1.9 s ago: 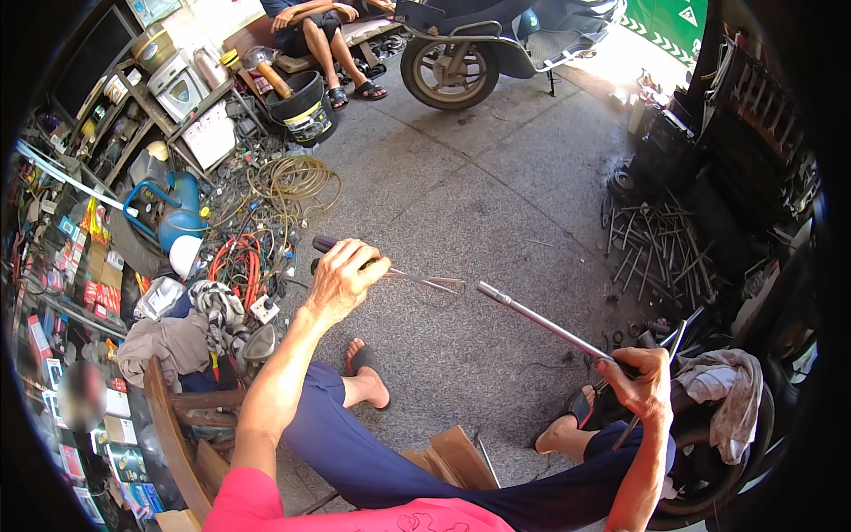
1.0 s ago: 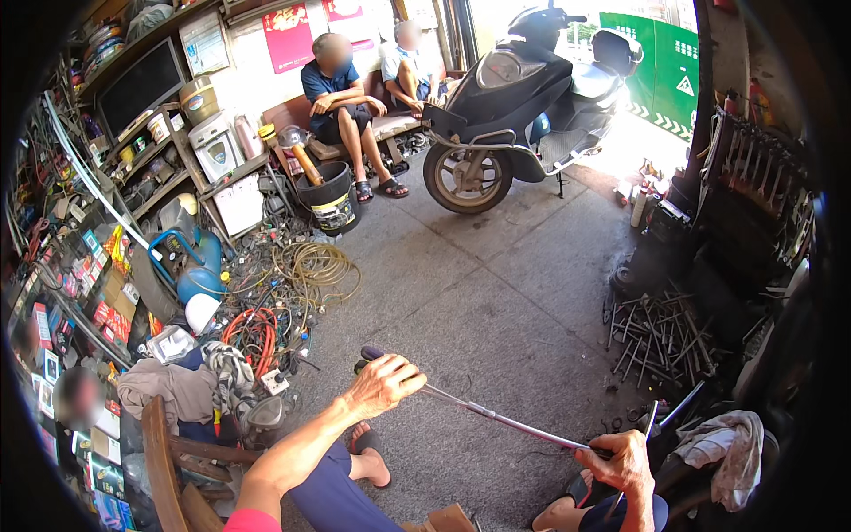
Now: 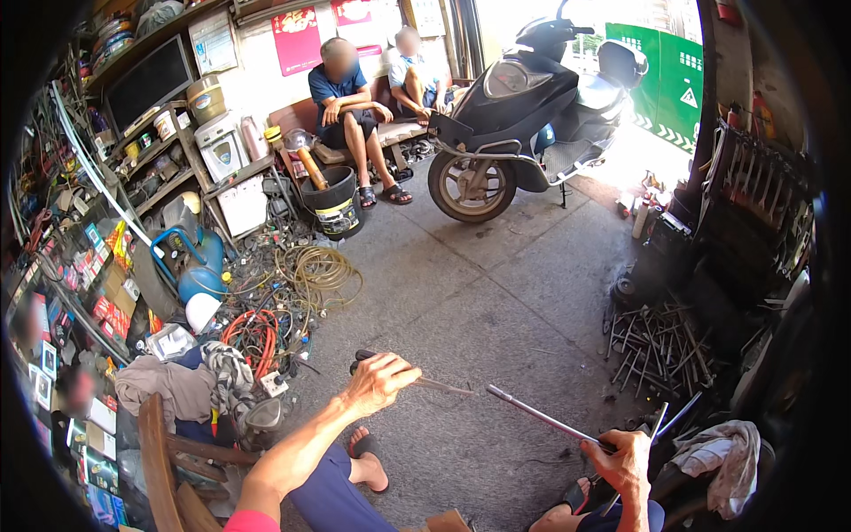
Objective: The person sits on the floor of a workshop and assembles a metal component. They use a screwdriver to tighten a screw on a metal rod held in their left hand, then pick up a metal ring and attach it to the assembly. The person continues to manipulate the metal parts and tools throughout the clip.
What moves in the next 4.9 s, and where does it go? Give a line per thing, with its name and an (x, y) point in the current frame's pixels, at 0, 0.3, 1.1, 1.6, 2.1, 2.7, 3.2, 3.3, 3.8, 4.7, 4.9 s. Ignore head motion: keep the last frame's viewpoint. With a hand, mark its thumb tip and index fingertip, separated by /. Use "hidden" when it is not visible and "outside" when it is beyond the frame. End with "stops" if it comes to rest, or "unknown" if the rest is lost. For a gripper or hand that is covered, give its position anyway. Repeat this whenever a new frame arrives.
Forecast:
T-handle socket wrench: (562, 427) (545, 434) (535, 424) (544, 451) (544, 453) (541, 456) (541, 452) (548, 442) (584, 388) (560, 444) (556, 445)
purple-handled screwdriver: (402, 372) (403, 379) (448, 420) (436, 416) (439, 401) (441, 405) (433, 401) (429, 386) (411, 358) (412, 384) (412, 386)
green and black screwdriver: (396, 375) (396, 381) (433, 419) (420, 418) (422, 397) (425, 398) (419, 394) (415, 385) (410, 359) (415, 390) (413, 390)
left hand: (402, 381)/(418, 372) (412, 385)/(420, 377) (452, 407)/(464, 411) (436, 399)/(446, 409) (435, 393)/(439, 382) (438, 401)/(450, 380) (435, 390)/(444, 379) (434, 387)/(439, 371) (410, 362)/(414, 354) (412, 391)/(423, 385) (408, 395)/(415, 392)
right hand: (586, 447)/(599, 450) (578, 455)/(589, 454) (551, 445)/(564, 451) (555, 463)/(576, 465) (553, 464)/(573, 466) (551, 467)/(572, 468) (555, 464)/(574, 467) (564, 456)/(581, 460) (606, 419)/(615, 436) (579, 457)/(599, 459) (576, 462)/(595, 460)

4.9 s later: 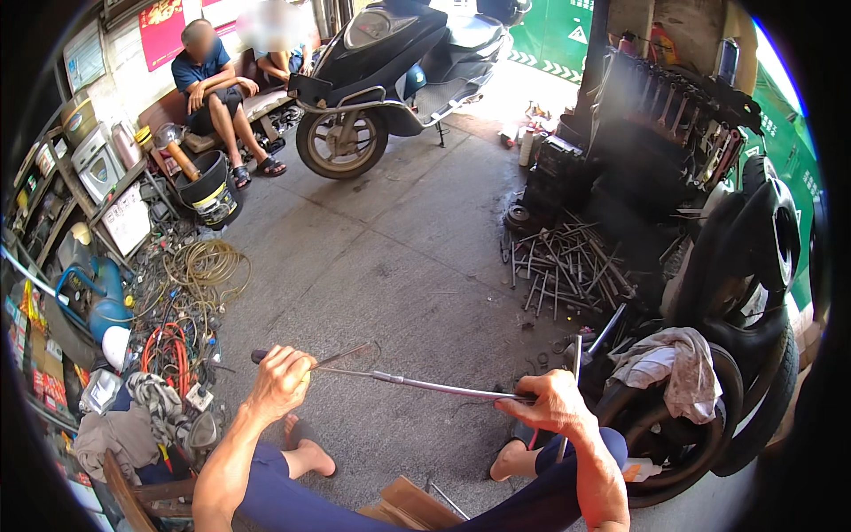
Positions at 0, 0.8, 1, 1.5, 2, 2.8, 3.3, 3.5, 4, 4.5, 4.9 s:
T-handle socket wrench: (472, 392) (463, 337) (432, 362) (376, 401) (366, 400) (364, 387) (363, 437) (377, 425) (420, 384) (431, 358) (375, 344)
purple-handled screwdriver: (303, 364) (328, 370) (345, 398) (387, 414) (368, 373) (394, 340) (389, 405) (396, 400) (434, 367) (428, 359) (366, 344)
green and black screwdriver: (306, 368) (316, 371) (330, 383) (373, 416) (364, 384) (383, 346) (378, 401) (386, 403) (429, 361) (439, 346) (373, 331)
left hand: (303, 374)/(307, 370) (336, 377)/(336, 370) (351, 391)/(355, 383) (386, 383)/(393, 400) (344, 356)/(367, 365) (358, 364)/(374, 374) (363, 398)/(382, 400) (372, 389)/(390, 393) (436, 332)/(441, 345) (442, 318)/(445, 328) (366, 304)/(374, 309)
right hand: (500, 406)/(521, 399) (495, 373)/(510, 375) (465, 385)/(483, 388) (410, 442)/(410, 433) (382, 389)/(388, 384) (400, 381)/(402, 371) (393, 425)/(403, 422) (404, 428)/(422, 417) (447, 411)/(463, 383) (580, 347)/(579, 350) (578, 349)/(578, 349)

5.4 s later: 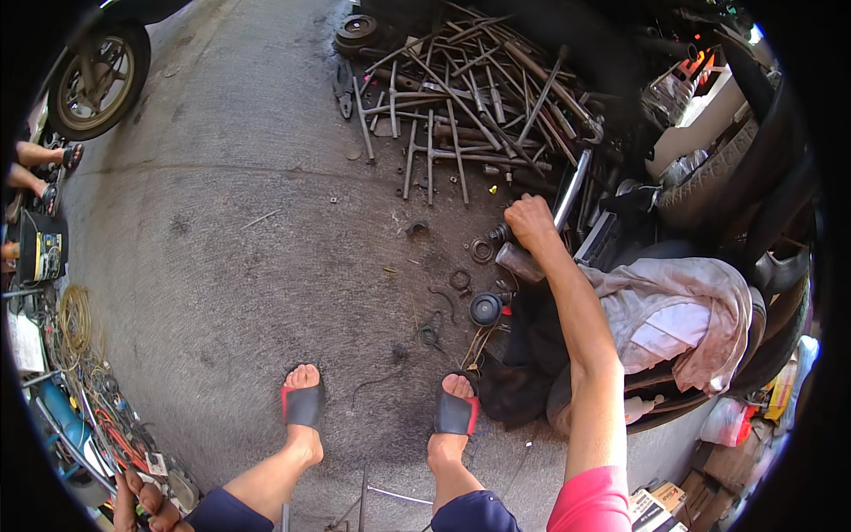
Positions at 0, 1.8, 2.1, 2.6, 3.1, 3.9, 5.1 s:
T-handle socket wrench: (120, 476) (120, 449) (139, 503) outside outside outside outside
green and black screwdriver: (144, 481) (150, 482) (173, 509) outside outside outside outside
short metal socket tube: (504, 231) (524, 173) (498, 191) (463, 498) hidden outside (350, 517)
left hand: (126, 477)/(138, 475) (139, 440)/(157, 457) (142, 476)/(163, 486) outside outside outside outside
right hand: (516, 220)/(519, 223) (542, 166)/(531, 176) (525, 179)/(499, 180) (541, 310)/(487, 284) unknown

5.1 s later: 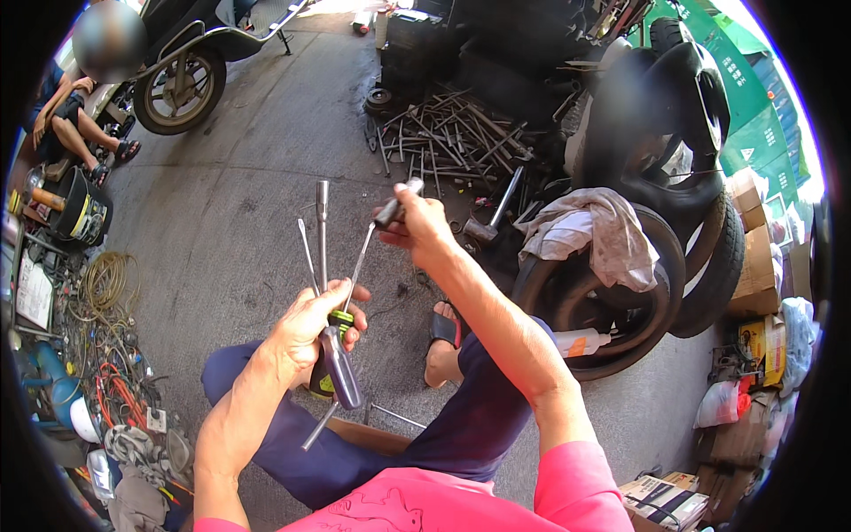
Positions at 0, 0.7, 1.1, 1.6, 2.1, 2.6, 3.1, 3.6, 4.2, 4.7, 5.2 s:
T-handle socket wrench: (324, 295) (306, 291) (293, 270) (231, 254) (230, 252) (239, 252) (232, 257) (273, 248) (291, 258) (266, 242) (265, 239)
purple-handled screwdriver: (328, 332) (318, 316) (311, 295) (246, 259) (238, 267) (250, 264) (254, 272) (295, 255) (317, 281) (282, 252) (287, 260)
green and black screwdriver: (340, 319) (323, 300) (311, 280) (245, 255) (241, 255) (251, 252) (250, 264) (288, 258) (312, 277) (283, 247) (282, 246)
round black metal horn: (460, 260) (460, 260) (460, 260) (460, 260) (450, 259) (411, 260) (458, 235) (383, 230) (293, 230) (254, 213) (251, 211)
left hand: (346, 280)/(361, 297) (325, 263)/(336, 279) (309, 240)/(324, 255) (232, 228)/(246, 236) (231, 223)/(244, 233) (242, 220)/(255, 232) (244, 225)/(255, 236) (284, 210)/(295, 228) (294, 214)/(328, 237) (257, 198)/(283, 219) (250, 200)/(285, 213)
right hand: (396, 188)/(387, 206) (488, 183)/(488, 189) (491, 187)/(488, 195) (469, 249)/(477, 241) (451, 268)/(463, 261) (415, 262)/(414, 267) (454, 234)/(456, 233) (394, 225)/(395, 226) (311, 236)/(321, 217) (294, 267)/(315, 279) (308, 244)/(316, 270)

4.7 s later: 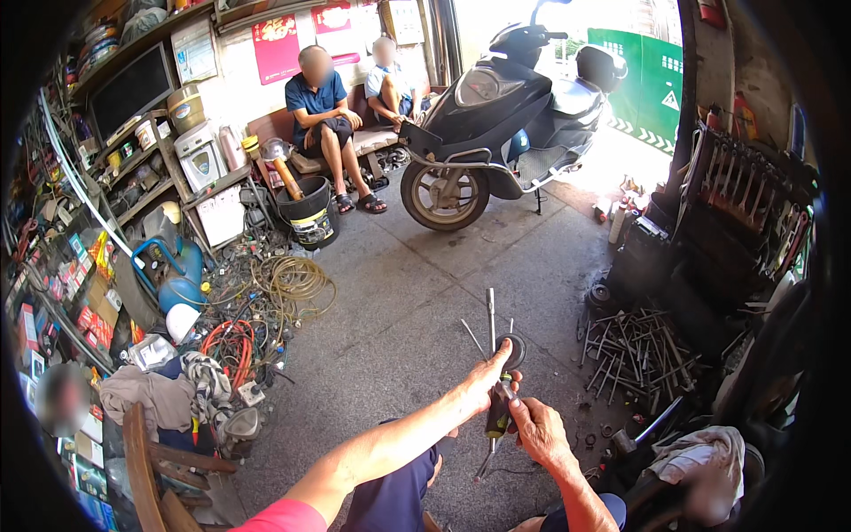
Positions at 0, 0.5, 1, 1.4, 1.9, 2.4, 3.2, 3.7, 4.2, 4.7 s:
T-handle socket wrench: (493, 372) (494, 370) (498, 372) (495, 383) (511, 402) (557, 378) (509, 376) (511, 381) (514, 373) (504, 376)
purple-handled screwdriver: (500, 386) (500, 394) (507, 393) (492, 379) (456, 359) (492, 384) (505, 390) (504, 400) stops
green and black screwdriver: (503, 383) (503, 382) (509, 378) (495, 366) (459, 345) (506, 371) (516, 383) (515, 389) (541, 386) (549, 385)
round black metal horn: (509, 351) (510, 349) (513, 344) (493, 333) (441, 315) (508, 342) (537, 355) stops
left hand: (508, 340)/(513, 364) (504, 339)/(517, 361) (501, 335)/(524, 355) (478, 320)/(504, 336) (426, 303)/(455, 313) (497, 330)/(518, 346) (526, 339)/(523, 365) (514, 341)/(527, 366) (525, 338)/(529, 367) (519, 337)/(517, 363)
right hand: (513, 402)/(514, 418) (533, 393)/(519, 412) (528, 387)/(506, 412) (520, 397)/(506, 425) (548, 431)/(546, 441) (559, 390)/(551, 404) (508, 411)/(525, 395) (519, 400)/(505, 412) (541, 405)/(536, 411) (557, 405)/(555, 409)

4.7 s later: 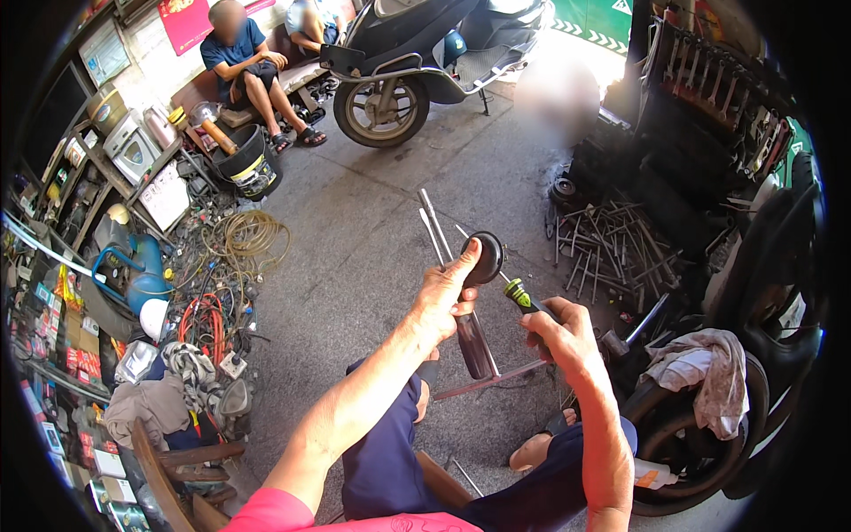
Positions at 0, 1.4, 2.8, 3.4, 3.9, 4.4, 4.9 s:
T-handle socket wrench: (463, 289) (495, 324) (427, 266) (417, 264) stops
purple-handled screwdriver: (463, 313) (481, 347) (427, 298) (420, 295) stops
green and black screwdriver: (517, 293) (566, 272) (526, 322) (527, 323) (521, 323) stops
round black metal horn: (481, 258) (518, 310) (438, 240) (427, 237) stops
left hand: (471, 241)/(476, 271) (508, 270)/(520, 309) (407, 221)/(441, 239) (394, 219)/(433, 240) (401, 221)/(431, 241) (409, 224)/(428, 243) (409, 225)/(429, 241)
right hand: (530, 316)/(530, 320) (536, 288)/(542, 295) (517, 343)/(523, 338) (520, 343)/(524, 344) (516, 339)/(519, 342) stops

